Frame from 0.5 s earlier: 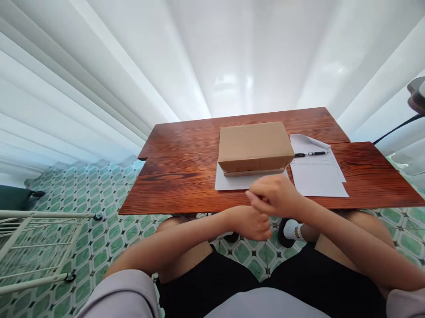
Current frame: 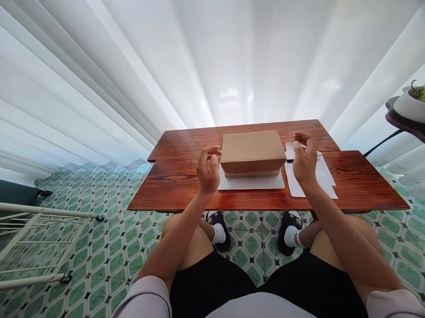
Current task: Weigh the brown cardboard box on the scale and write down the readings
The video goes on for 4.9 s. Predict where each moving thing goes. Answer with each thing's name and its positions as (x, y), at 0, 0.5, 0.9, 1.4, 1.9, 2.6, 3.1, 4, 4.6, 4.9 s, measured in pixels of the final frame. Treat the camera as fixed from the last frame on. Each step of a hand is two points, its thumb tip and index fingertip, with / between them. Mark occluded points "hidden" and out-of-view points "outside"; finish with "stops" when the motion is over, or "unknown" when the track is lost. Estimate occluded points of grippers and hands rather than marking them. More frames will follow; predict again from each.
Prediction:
brown cardboard box: (252, 152) (252, 151) (253, 151) (247, 148) (212, 146) (180, 158) (184, 162) stops
left hand: (212, 154)/(219, 150) (221, 158)/(217, 147) (223, 157)/(220, 146) (215, 154)/(216, 144) (179, 155)/(178, 145) (147, 170)/(147, 160) (152, 174)/(152, 164) (152, 176)/(134, 164) (245, 194)/(252, 193) (273, 211)/(281, 210)
right hand: (297, 142)/(294, 135) (281, 152)/(277, 142) (281, 151)/(274, 144) (275, 149)/(269, 141) (236, 142)/(232, 134) (203, 151)/(199, 143) (205, 155)/(200, 148) (208, 152)/(213, 142) (298, 149)/(296, 145) (312, 159)/(308, 154)

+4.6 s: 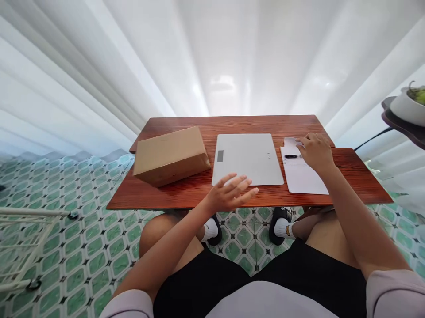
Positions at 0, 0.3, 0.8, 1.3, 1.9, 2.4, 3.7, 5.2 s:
black pen: (295, 156) (295, 156) (301, 157) (343, 154) (311, 158) (307, 158) (309, 157) (311, 162)
left hand: (246, 192)/(255, 190) (274, 208)/(282, 208) (326, 190)/(321, 193) (320, 190)/(315, 192) (320, 204)/(320, 209) stops
right hand: (298, 145)/(296, 141) (309, 156)/(306, 150) (310, 157)/(307, 157) (324, 149)/(326, 148) (286, 157)/(294, 163) (285, 158)/(292, 165) (287, 159)/(294, 164) (315, 156)/(304, 152)

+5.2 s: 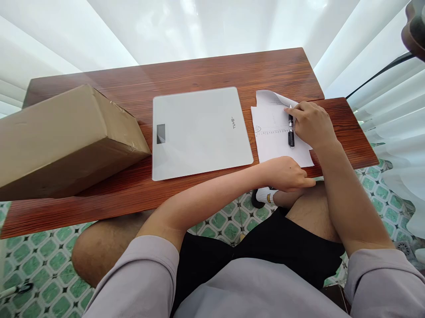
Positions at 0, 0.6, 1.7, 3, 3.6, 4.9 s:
brown cardboard box: (72, 143) (72, 143) (72, 143) (61, 148) (54, 151) (124, 96)
black pen: (291, 126) (280, 126) stops
left hand: (300, 181)/(298, 183) (302, 180)/(299, 186) (28, 151)/(41, 141) outside outside unknown
right hand: (296, 117)/(284, 112) (309, 99)/(296, 102) (266, 115)/(260, 117) (96, 122)/(103, 120) (79, 129)/(91, 120) (162, 106)/(171, 83)

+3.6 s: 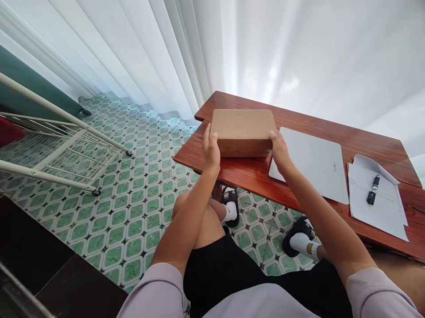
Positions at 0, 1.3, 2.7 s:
brown cardboard box: (243, 133) (313, 128) (341, 150)
right hand: (271, 130)/(265, 126) (347, 143)/(338, 132) (381, 166)/(361, 157)

